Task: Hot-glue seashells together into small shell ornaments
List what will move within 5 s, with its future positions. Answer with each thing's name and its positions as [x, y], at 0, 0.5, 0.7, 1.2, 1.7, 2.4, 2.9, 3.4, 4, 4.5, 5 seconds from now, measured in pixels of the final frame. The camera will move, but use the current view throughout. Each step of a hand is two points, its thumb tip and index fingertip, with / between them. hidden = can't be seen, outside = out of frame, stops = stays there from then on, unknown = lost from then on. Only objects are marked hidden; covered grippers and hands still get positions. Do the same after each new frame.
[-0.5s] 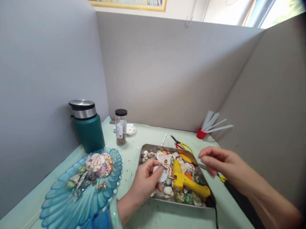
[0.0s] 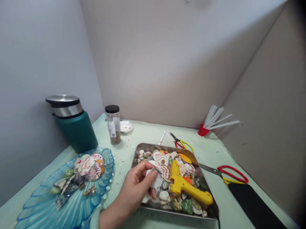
left hand: [160, 170]/[156, 174] [158, 168]/[155, 170] [155, 167]/[154, 168] [156, 170]/[155, 166] [152, 166]/[155, 165] [155, 166]/[155, 169] [156, 168]/[154, 167] [155, 168]/[154, 168] [153, 165]/[154, 169] [153, 167]/[154, 171] [152, 170]/[154, 165]

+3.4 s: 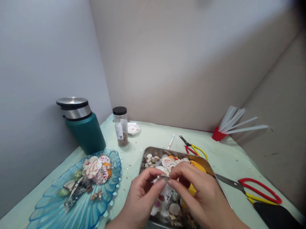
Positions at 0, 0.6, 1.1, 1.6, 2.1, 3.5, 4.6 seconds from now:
white scallop shell with metal clip: [162, 184] [161, 185] [162, 186] [160, 190] stops
left hand: [166, 179]/[165, 178] [164, 176]/[164, 180] [164, 178]/[164, 182] [162, 181]/[165, 175] [164, 182]/[165, 176] [164, 184]/[166, 189] [163, 181]/[166, 188]
right hand: [174, 179]/[173, 184] [172, 182]/[170, 186] [170, 185]/[166, 180] [168, 195]/[158, 180] [167, 194]/[159, 181] [166, 196]/[161, 189] [167, 196]/[162, 188]

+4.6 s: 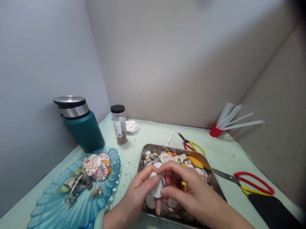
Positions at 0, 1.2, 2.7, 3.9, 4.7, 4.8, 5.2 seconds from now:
white scallop shell with metal clip: [157, 184] [159, 182] [155, 179] [163, 177] [165, 172] [166, 173] [166, 175]
left hand: [161, 176]/[164, 182] [164, 179]/[166, 186] [160, 174]/[160, 179] [158, 172]/[164, 174] [168, 183]/[165, 163] [169, 185]/[166, 164] [169, 187]/[168, 166]
right hand: [164, 189]/[160, 182] [168, 177]/[166, 183] [166, 180]/[167, 187] [172, 173]/[170, 175] [167, 168]/[170, 184] [167, 168]/[170, 184] [167, 172]/[172, 186]

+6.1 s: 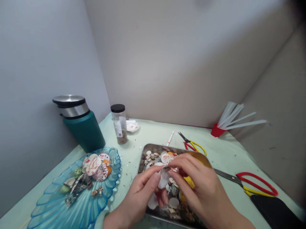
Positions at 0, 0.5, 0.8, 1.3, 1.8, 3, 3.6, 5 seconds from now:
white scallop shell with metal clip: [163, 178] [163, 179] [163, 179] [163, 179] [163, 176] [160, 176] [161, 176] [166, 164]
left hand: [160, 174]/[170, 169] [161, 175]/[171, 171] [160, 175]/[170, 173] [162, 174]/[170, 171] [158, 172]/[168, 166] [157, 168]/[169, 173] [157, 170]/[168, 173] [156, 169]/[162, 167]
right hand: [175, 172]/[169, 170] [174, 172]/[168, 170] [174, 171]/[169, 173] [173, 172]/[167, 171] [175, 170]/[169, 167] [172, 174]/[165, 175] [174, 174]/[169, 180] [165, 170]/[169, 173]

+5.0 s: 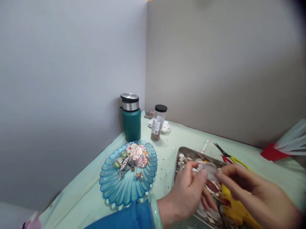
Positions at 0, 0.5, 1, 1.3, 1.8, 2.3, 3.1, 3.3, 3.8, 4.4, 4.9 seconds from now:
white scallop shell with metal clip: [209, 171] [146, 162] [142, 168] stops
yellow hot glue gun: [237, 210] [237, 210] [237, 210] [238, 207] [250, 201] [270, 199] [268, 201] [263, 202] [262, 200] [262, 200] [276, 201]
small metal hair clip: hidden hidden hidden hidden hidden hidden [210, 175] [209, 182] [205, 177] [203, 167] [217, 181]
right hand: [216, 176]/[218, 180] [149, 156]/[149, 161] [202, 167]/[198, 170] [247, 209]/[244, 206] [255, 211]/[242, 192] [265, 205]/[252, 192] [262, 206]/[251, 193] [259, 208]/[247, 195] [257, 207]/[246, 193] [256, 206]/[245, 193] [272, 211]/[257, 205]

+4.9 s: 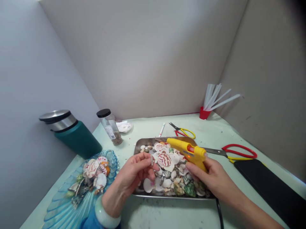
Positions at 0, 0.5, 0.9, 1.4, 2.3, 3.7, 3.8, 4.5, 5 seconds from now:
yellow hot glue gun: [190, 153] [196, 161] [190, 162] [183, 168] stops
small metal hair clip: [153, 160] [153, 161] [151, 160] [144, 155] [146, 156] stops
left hand: [155, 160]/[152, 161] [155, 161]/[155, 158] [152, 159]/[150, 159] [146, 154]/[143, 154] [148, 156]/[145, 157] [149, 156]/[148, 158] stops
right hand: [185, 162]/[184, 162] [186, 172]/[184, 173] [182, 174]/[183, 179] [175, 178]/[172, 168] [174, 179]/[171, 168] [177, 181]/[175, 167] [176, 183]/[175, 168] [176, 182]/[173, 168] [175, 180]/[170, 167]

